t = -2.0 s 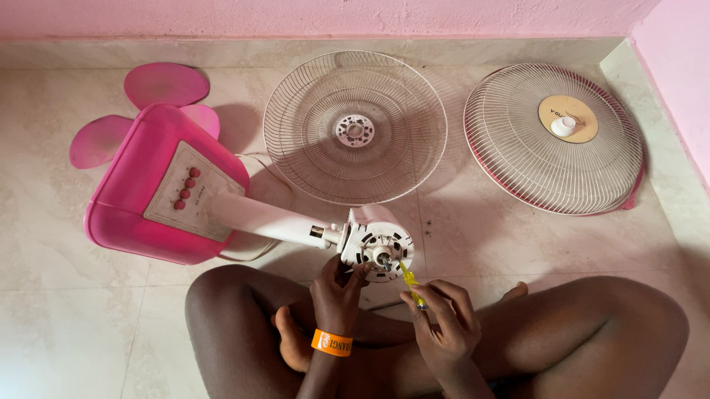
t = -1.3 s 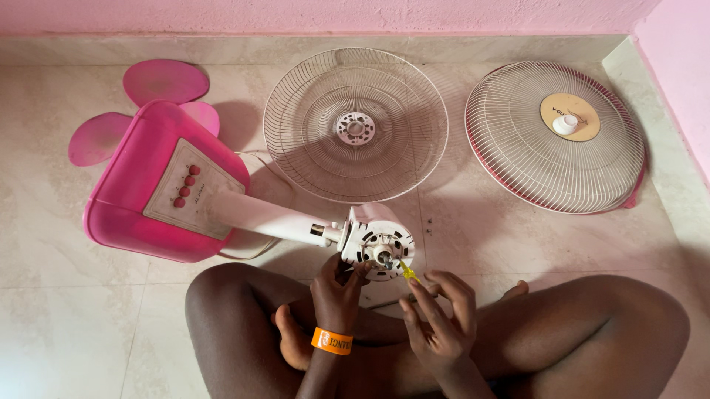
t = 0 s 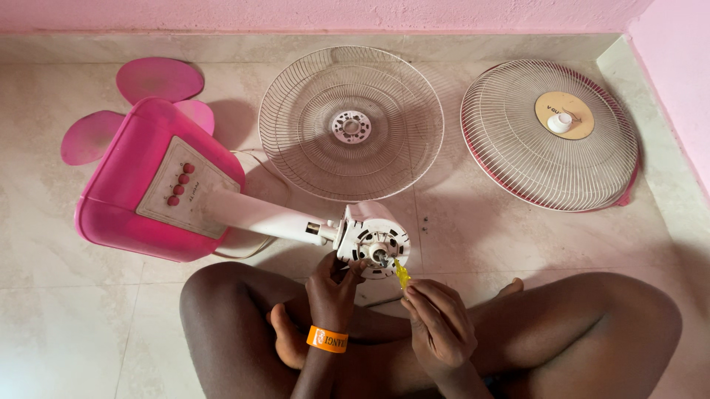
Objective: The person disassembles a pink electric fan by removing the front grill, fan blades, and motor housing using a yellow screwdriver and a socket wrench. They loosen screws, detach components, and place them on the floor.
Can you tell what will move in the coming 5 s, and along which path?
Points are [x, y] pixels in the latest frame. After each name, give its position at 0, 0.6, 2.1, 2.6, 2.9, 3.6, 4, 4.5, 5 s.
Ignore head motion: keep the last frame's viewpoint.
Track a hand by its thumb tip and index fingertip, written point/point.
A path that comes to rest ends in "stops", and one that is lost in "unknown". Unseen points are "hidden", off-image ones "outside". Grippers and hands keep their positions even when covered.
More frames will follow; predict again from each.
right hand: [402, 299]/[407, 287] [400, 302]/[408, 297] [413, 294]/[408, 282] [401, 304]/[408, 297] [415, 298]/[411, 291] [419, 297]/[418, 289] [406, 306]/[410, 299] [393, 312]/[405, 302] [410, 303]/[410, 300]

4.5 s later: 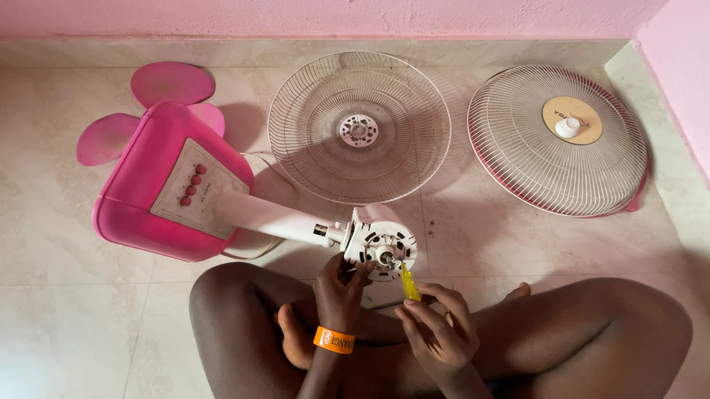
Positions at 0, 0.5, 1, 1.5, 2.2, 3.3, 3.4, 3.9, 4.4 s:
yellow screwdriver: [409, 284] [412, 281] [415, 283] [416, 279] [408, 278] [424, 259] stops
right hand: [396, 310]/[409, 300] [413, 301]/[413, 297] [406, 300]/[414, 295] [418, 295]/[415, 290] [403, 300]/[412, 291] [397, 264]/[404, 251] stops

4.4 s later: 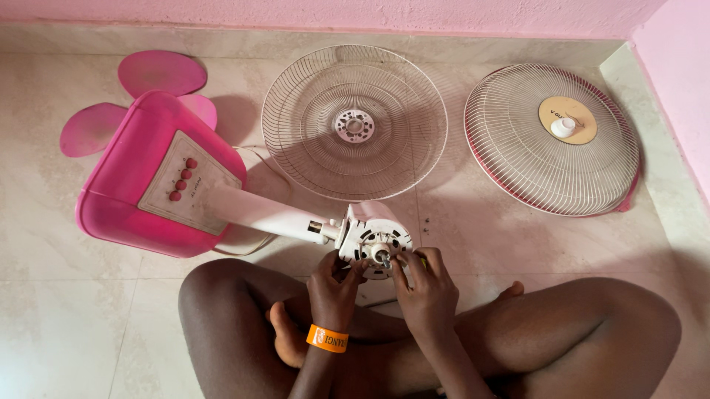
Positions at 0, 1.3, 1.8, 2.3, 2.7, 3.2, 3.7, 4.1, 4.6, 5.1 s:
yellow screwdriver: [420, 263] hidden hidden hidden hidden hidden [406, 278] [442, 265] [457, 215] [442, 223]
small metal screw: hidden hidden hidden hidden hidden hidden [392, 266] [417, 252] [438, 213] [428, 232]
right hand: [395, 261]/[403, 254] [396, 261]/[402, 254] [384, 272]/[396, 259] [386, 271]/[394, 261] [389, 270]/[398, 267] [390, 272]/[393, 261] [393, 275]/[399, 267] [422, 257]/[425, 252] [440, 214]/[442, 211] [431, 230]/[436, 226]

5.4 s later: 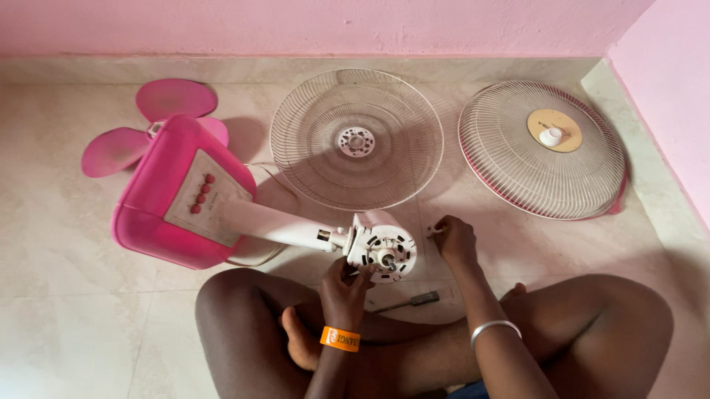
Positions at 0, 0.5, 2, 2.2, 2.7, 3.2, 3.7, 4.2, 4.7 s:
pink and white fan body: [241, 216] [239, 210] [240, 233] stops
yellow screwdriver: hidden hidden hidden hidden [397, 271] [397, 270] [412, 271] [427, 272] [406, 277]
left hand: [371, 265]/[365, 263] [359, 260]/[357, 255] [357, 271]/[352, 264] [356, 272]/[353, 270] [359, 280]/[360, 264] [370, 281]/[363, 268] [367, 281]/[360, 269] [361, 288]/[359, 265] [359, 286]/[359, 266]
right hand: [431, 233]/[438, 226] [416, 238]/[408, 235] [400, 283]/[398, 272] [391, 284]/[393, 271] [382, 280]/[378, 269] [377, 276]/[378, 270] [373, 280]/[376, 266] [418, 272]/[413, 254] [415, 273]/[420, 269]

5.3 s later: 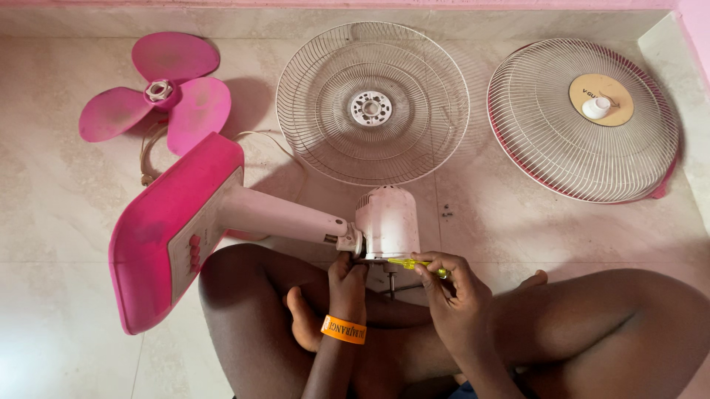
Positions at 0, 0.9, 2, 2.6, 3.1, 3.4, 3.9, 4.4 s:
yellow screwdriver: [414, 265] [410, 273] [398, 288] [416, 271] [420, 268] [416, 263] [410, 266] [415, 243]
left hand: [364, 266]/[368, 247] [366, 259]/[368, 249] [369, 257]/[367, 247] [371, 261]/[369, 248] [377, 258]/[373, 247] [367, 262]/[355, 252] [369, 262]/[367, 250] [373, 262]/[367, 251]
right hand: [420, 271]/[429, 267] [417, 281]/[425, 269] [394, 293]/[408, 294] [410, 276]/[412, 274] [413, 272]/[413, 267] [410, 263]/[419, 250] [406, 265]/[424, 253] [411, 240]/[422, 228]

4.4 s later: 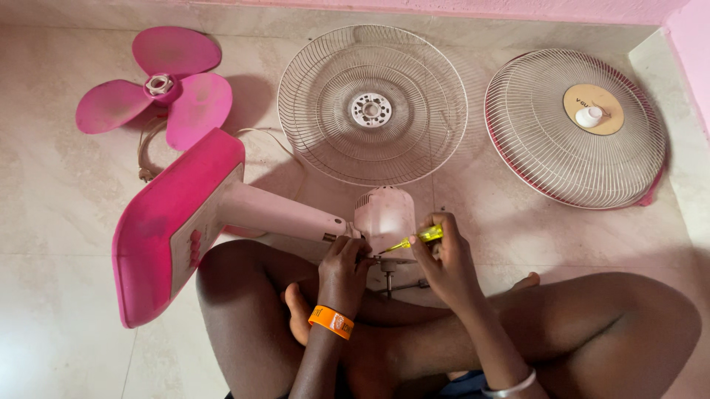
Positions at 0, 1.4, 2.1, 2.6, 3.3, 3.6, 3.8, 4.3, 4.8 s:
yellow screwdriver: [414, 241] [379, 204] [383, 211] [394, 212] [403, 211] [408, 215] stops
left hand: [371, 258]/[365, 248] [370, 257]/[367, 247] [367, 260]/[375, 244] [366, 260]/[376, 243] [377, 271]/[368, 245] [375, 262]/[365, 249] [373, 265]/[364, 250] [379, 265]/[366, 251] [380, 262]/[368, 252]
right hand: [410, 237]/[421, 226] [373, 210]/[378, 176] [372, 226]/[386, 179] [382, 224]/[401, 182] [390, 215]/[416, 181] [396, 215]/[423, 186] stops

